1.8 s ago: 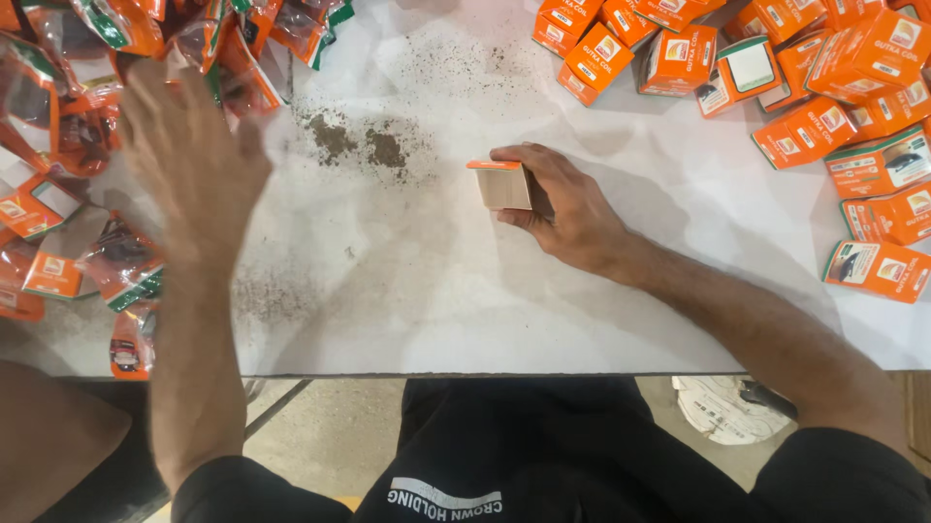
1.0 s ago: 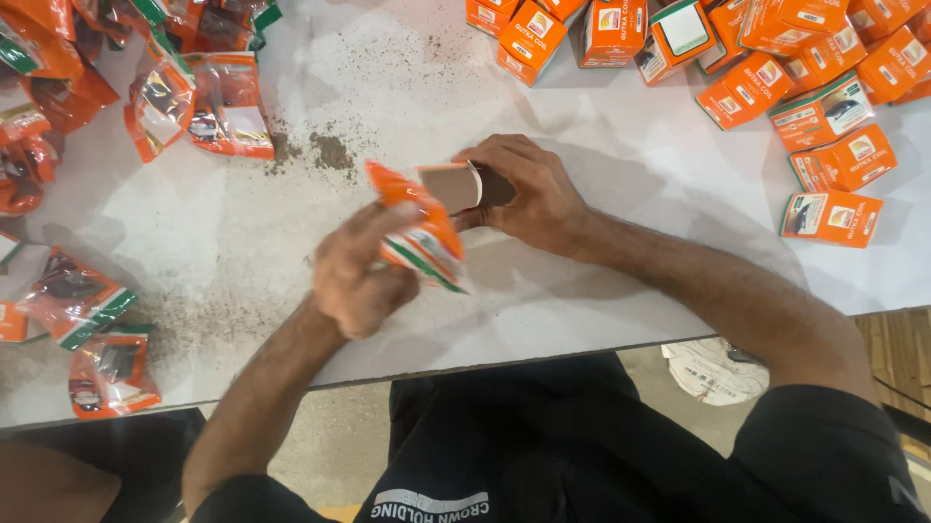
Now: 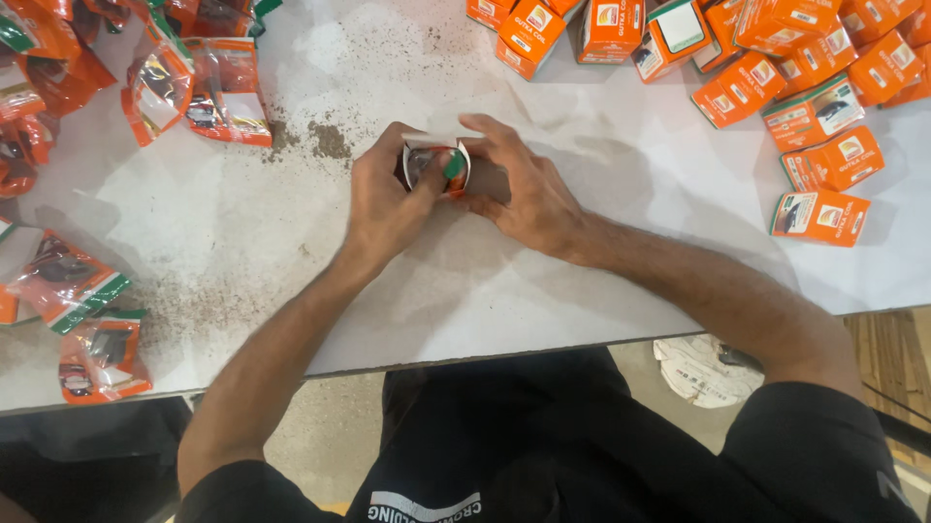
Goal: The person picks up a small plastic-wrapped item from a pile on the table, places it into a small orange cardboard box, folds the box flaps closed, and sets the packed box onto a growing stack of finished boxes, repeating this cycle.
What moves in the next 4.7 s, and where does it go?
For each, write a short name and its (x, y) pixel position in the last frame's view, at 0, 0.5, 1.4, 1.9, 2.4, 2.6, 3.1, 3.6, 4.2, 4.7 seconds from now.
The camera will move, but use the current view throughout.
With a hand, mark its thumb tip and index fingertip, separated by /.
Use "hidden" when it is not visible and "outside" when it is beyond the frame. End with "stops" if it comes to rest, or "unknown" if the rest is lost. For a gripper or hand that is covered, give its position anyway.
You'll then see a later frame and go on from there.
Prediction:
small orange cardboard box: (438, 166) (430, 167) (447, 170) outside hidden hidden hidden hidden hidden hidden
small orange cardboard box: hidden hidden hidden hidden outside (451, 116) (452, 161) (451, 167) (433, 159) (433, 163)
orange and green plastic packet: (227, 92) (227, 92) (227, 92) (227, 92) (227, 92) (227, 92) (332, 116) (457, 176) (440, 164) hidden
left hand: (445, 158)/(437, 153) (397, 160)/(431, 148) (440, 189)/(433, 173) unknown
right hand: (462, 211)/(468, 125) (464, 202)/(445, 145) (461, 196)/(465, 158) (464, 89)/(484, 34) (444, 155)/(420, 71) (446, 151)/(451, 81) (450, 198)/(447, 132) (453, 203)/(451, 142) (455, 196)/(457, 125) (453, 197)/(443, 161)

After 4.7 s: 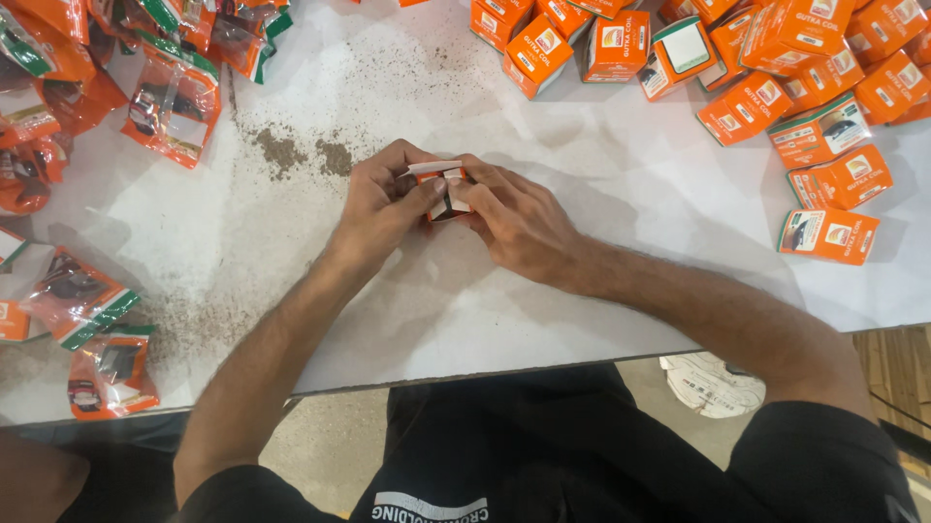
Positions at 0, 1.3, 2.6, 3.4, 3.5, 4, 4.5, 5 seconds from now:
small orange cardboard box: hidden hidden outside (452, 174) (453, 178) (443, 171) (417, 170) (427, 178)
orange and green plastic packet: hidden hidden hidden (323, 151) (397, 213) (439, 179) (410, 165) hidden
left hand: (441, 185)/(443, 177) (558, 113)/outside outside (318, 169)/(309, 151) (395, 219)/(376, 215) (432, 172)/(418, 157) (420, 186)/(425, 153) (416, 167)/(421, 156)
right hand: (464, 224)/(454, 189) (723, 246)/(908, 164) (385, 199)/(385, 89) (444, 216)/(442, 152) (443, 219)/(438, 156) (444, 216)/(445, 154) (448, 202)/(431, 155) (447, 209)/(442, 179)

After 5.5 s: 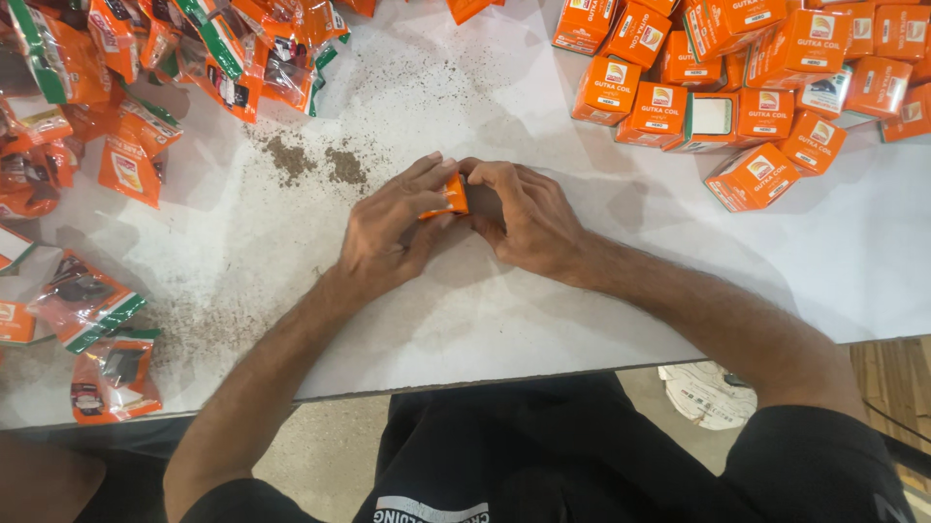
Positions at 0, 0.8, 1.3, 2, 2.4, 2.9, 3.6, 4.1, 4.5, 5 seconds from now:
small orange cardboard box: (452, 196) (525, 10) stops
small orange cardboard box: hidden hidden hidden (457, 161) (472, 183) (468, 188) (436, 182) (441, 185) (459, 190) (462, 193)
orange and green plastic packet: hidden hidden hidden (287, 115) (457, 197) (455, 185) (438, 189) hidden hidden hidden
left hand: (452, 220)/(446, 201) (324, 13)/outside unknown
right hand: (472, 221)/(478, 178) (466, 155)/(481, 91) (467, 145)/(524, 26) (459, 197)/(455, 123) (466, 208)/(448, 149) (466, 218)/(452, 154) (470, 211)/(442, 167) (462, 217)/(452, 189) (470, 220)/(470, 169) (466, 222)/(452, 162)

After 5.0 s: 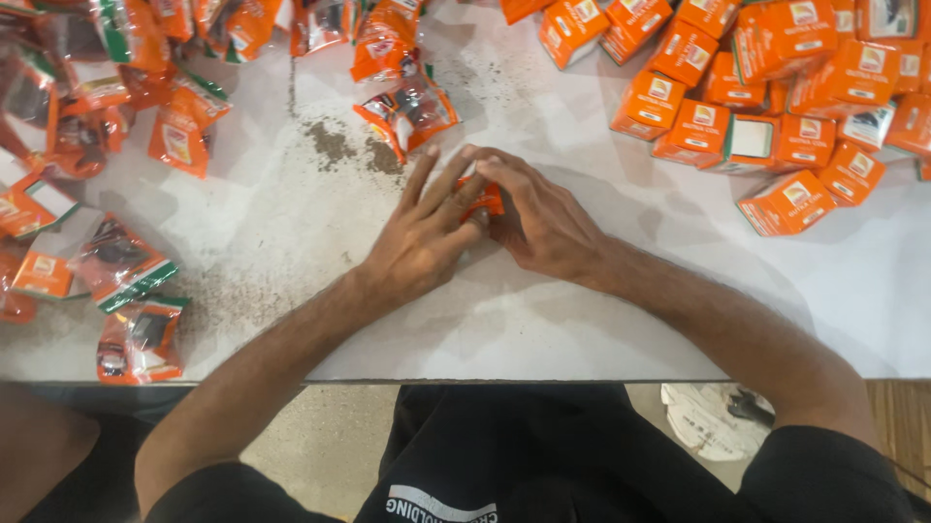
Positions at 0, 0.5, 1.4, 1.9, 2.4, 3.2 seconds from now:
small orange cardboard box: (490, 198) (610, 65) stops
small orange cardboard box: hidden outside (488, 186) (493, 192) (474, 185) (474, 192)
orange and green plastic packet: (409, 112) (409, 112) (431, 141) (490, 188) (481, 180) hidden
left hand: (470, 230)/(468, 223) outside (435, 163)/(430, 124) (494, 211)/(485, 177) (468, 181)/(446, 150) (462, 177)/(466, 173)
right hand: (492, 227)/(488, 166) (500, 154)/(527, 84) (494, 217)/(502, 159) (505, 212)/(504, 156) (493, 220)/(502, 159) (488, 219)/(491, 187)

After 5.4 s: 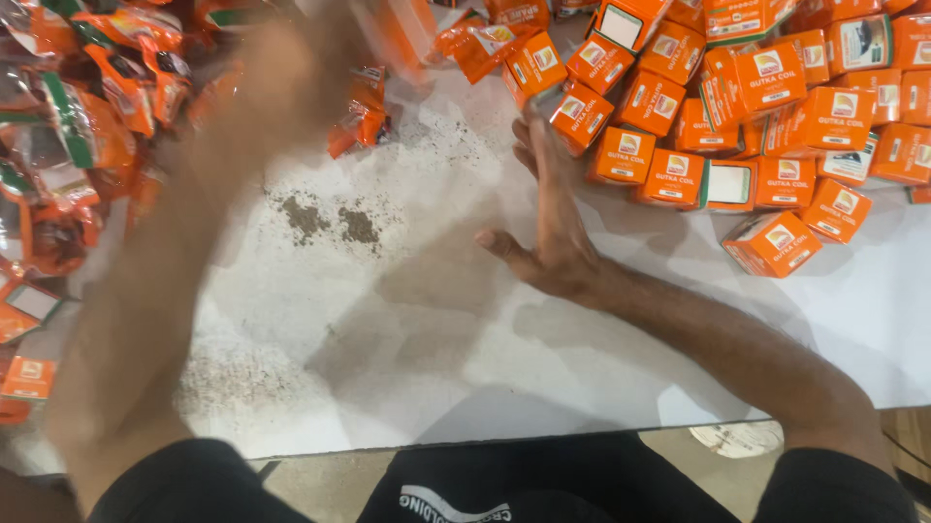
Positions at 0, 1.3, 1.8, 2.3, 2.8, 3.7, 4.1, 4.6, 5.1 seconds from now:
small orange cardboard box: hidden (480, 240) (466, 232) (470, 229) (482, 222) (494, 122) stops
small orange cardboard box: hidden hidden hidden hidden hidden (207, 15) (468, 234) (468, 241) (465, 243)
orange and green plastic packet: (358, 113) (475, 252) (469, 230) hidden hidden hidden hidden hidden hidden
orange and green plastic packet: (279, 128) (279, 128) (279, 128) (279, 128) (279, 128) (279, 128) (297, 98) (446, 285) (454, 240)
right hand: (479, 239)/(526, 140) (480, 283)/(479, 220) (478, 269)/(496, 211) (479, 268)/(482, 242) (493, 254)/(517, 220) (476, 253)/(476, 171) (473, 250)/(481, 192) (472, 271)/(472, 217) (473, 271)/(471, 212)

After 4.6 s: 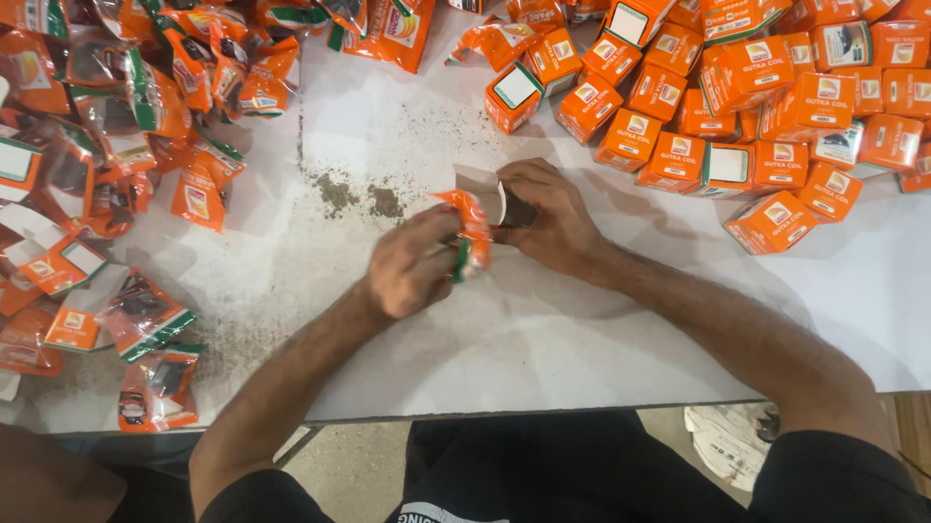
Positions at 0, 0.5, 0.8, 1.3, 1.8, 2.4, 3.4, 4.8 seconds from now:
small orange cardboard box: (487, 199) (484, 201) (478, 195) (477, 201) (478, 200) (484, 208) (582, 46) (582, 46)
small orange cardboard box: hidden hidden hidden hidden hidden hidden (30, 126) (487, 210)
orange and green plastic packet: (465, 235) (474, 199) (472, 190) (473, 200) hidden hidden hidden hidden
left hand: (455, 233)/(449, 231) (469, 206)/(463, 192) (461, 200)/(433, 160) (450, 200)/(468, 190) (477, 183)/(466, 189) (486, 226)/(485, 201) (23, 137)/outside (473, 235)/(478, 213)
right hand: (488, 240)/(490, 186) (488, 241)/(490, 181) (489, 237)/(495, 174) (493, 236)/(486, 195) (492, 231)/(491, 204) (498, 231)/(512, 174) (481, 205)/(496, 151) (487, 252)/(490, 197)

